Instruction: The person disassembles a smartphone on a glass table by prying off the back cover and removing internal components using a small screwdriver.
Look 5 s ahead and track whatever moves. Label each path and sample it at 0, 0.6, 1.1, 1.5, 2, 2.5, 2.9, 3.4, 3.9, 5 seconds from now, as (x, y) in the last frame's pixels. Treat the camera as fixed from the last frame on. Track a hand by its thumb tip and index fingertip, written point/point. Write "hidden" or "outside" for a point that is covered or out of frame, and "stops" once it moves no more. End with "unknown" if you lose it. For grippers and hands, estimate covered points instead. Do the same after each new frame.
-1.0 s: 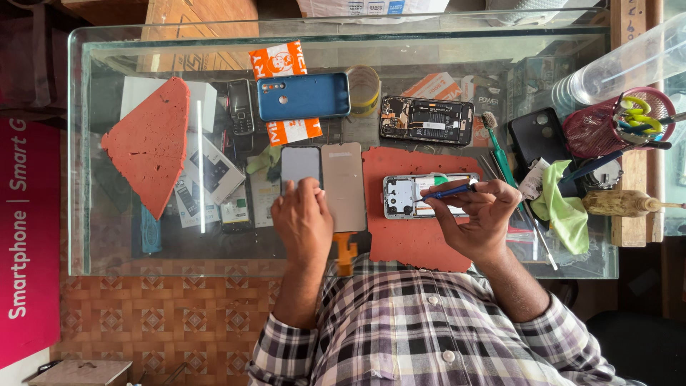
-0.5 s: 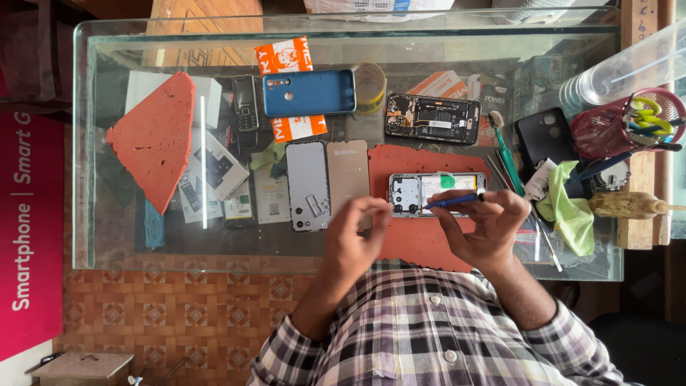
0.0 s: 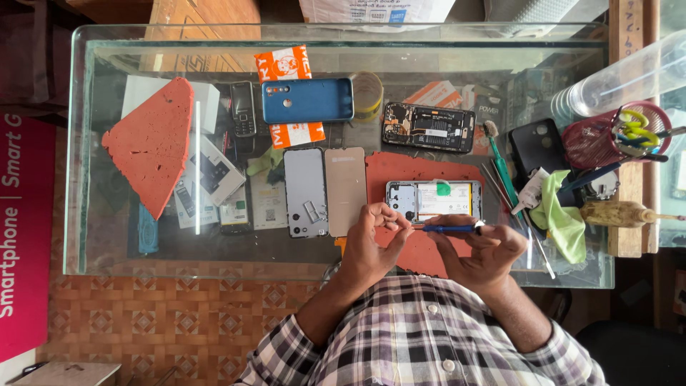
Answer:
small blue screwdriver: (447, 227) (438, 227) (425, 231) (426, 215) (415, 215) (414, 214) (410, 217) stops
left hand: (409, 227)/(393, 214) (411, 229)/(395, 213) (411, 228)/(397, 217) (398, 221)/(392, 200) (391, 232)/(388, 203) (390, 233)/(388, 206) (387, 230)/(387, 208) (400, 229)/(390, 181) (403, 225)/(389, 182) (404, 224)/(387, 181)
right hand: (433, 236)/(478, 228) (427, 237)/(463, 230) (414, 234)/(437, 223) (424, 222)/(438, 216) (419, 219)/(425, 208) (414, 220)/(424, 211) (410, 224)/(416, 224) (408, 223)/(423, 212) (402, 224)/(426, 220) (404, 226)/(417, 218)

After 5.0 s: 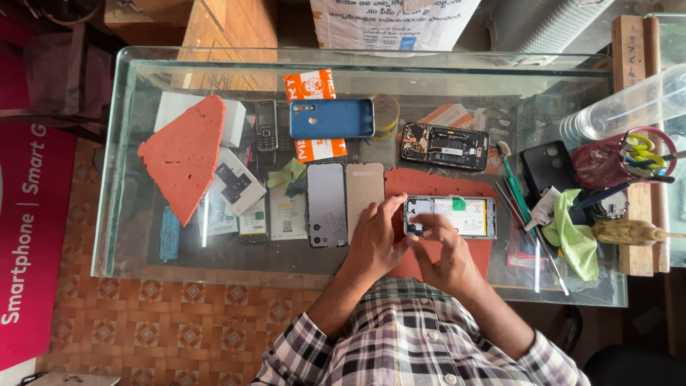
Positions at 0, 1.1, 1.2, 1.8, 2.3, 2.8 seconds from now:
left hand: (415, 238)/(400, 196) (380, 197)/(378, 198) (381, 196)/(378, 196) (383, 219)/(378, 215) (397, 241)/(384, 225) (407, 241)/(389, 217)
right hand: (415, 240)/(428, 232) (416, 239)/(438, 236) (418, 246)/(438, 237) (415, 246)/(430, 239) (411, 234)/(429, 225) (422, 232)/(442, 220)

